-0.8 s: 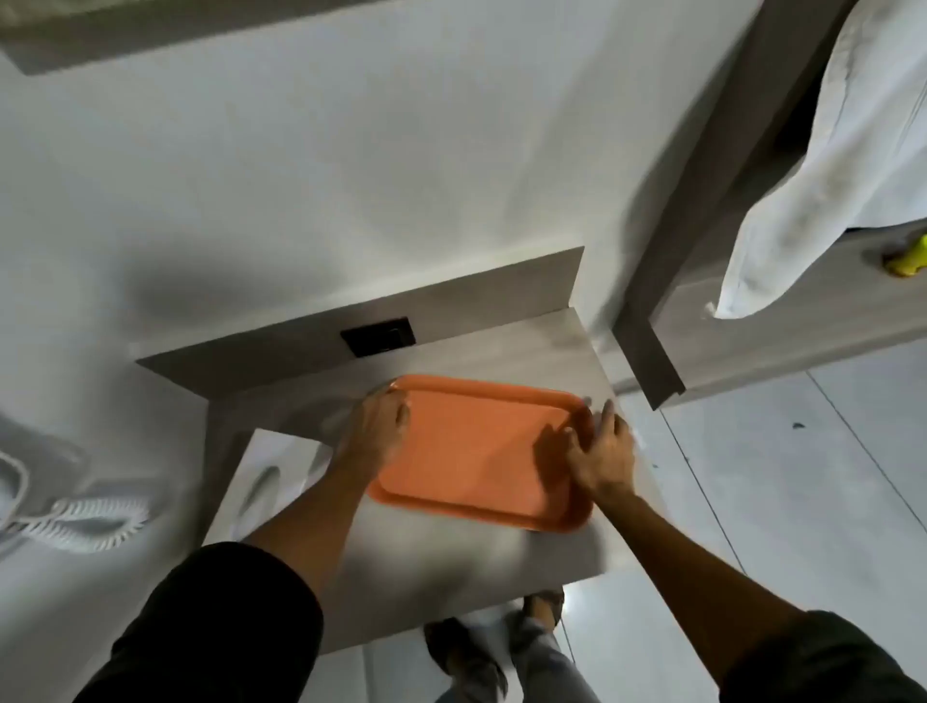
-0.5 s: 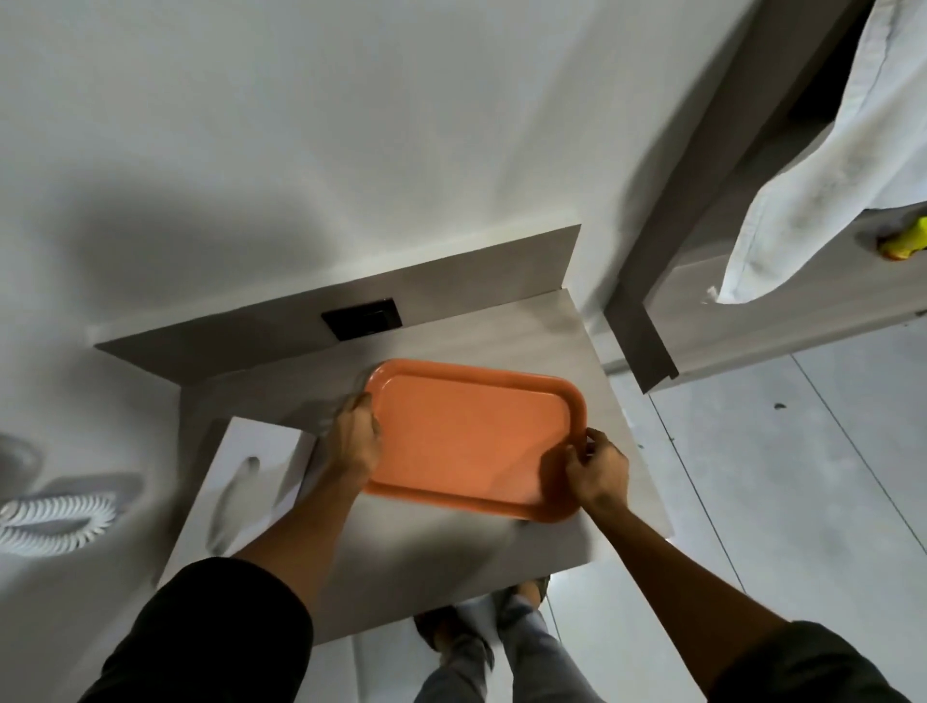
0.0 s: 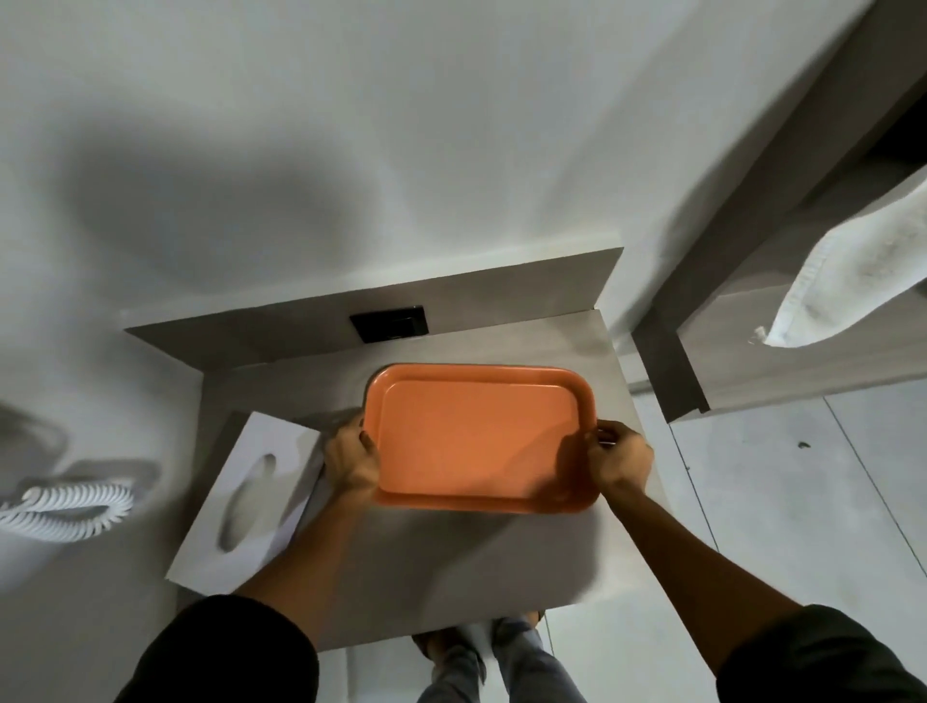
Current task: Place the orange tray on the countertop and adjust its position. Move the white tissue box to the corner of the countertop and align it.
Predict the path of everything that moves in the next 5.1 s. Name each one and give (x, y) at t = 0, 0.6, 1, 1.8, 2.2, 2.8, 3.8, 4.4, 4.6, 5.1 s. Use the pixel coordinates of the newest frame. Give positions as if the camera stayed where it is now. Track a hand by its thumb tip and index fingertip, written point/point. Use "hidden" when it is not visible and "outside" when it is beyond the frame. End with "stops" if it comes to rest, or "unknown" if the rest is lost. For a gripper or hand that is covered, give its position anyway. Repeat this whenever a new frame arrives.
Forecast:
orange plastic tray: (479, 438) (465, 415) (464, 415) (463, 411) (457, 392) stops
white tissue box: (249, 503) (249, 503) (249, 503) (249, 503) (249, 503) (249, 503) (240, 496) (221, 427) (220, 423) (211, 422)
left hand: (367, 425)/(370, 434) (350, 432)/(348, 427) (410, 466)/(384, 427) (457, 526)/(436, 476) (450, 497)/(428, 451) (380, 499)/(345, 457) (287, 536)/(208, 494) (276, 449)/(193, 436) (273, 446)/(191, 432) (262, 436)/(204, 419)
right hand: (594, 440)/(595, 430) (572, 398)/(570, 386) (539, 440)/(548, 397) (507, 526)/(504, 472) (496, 501)/(496, 449) (429, 516)/(414, 468) (329, 559)/(323, 505) (326, 557)/(320, 505) stops

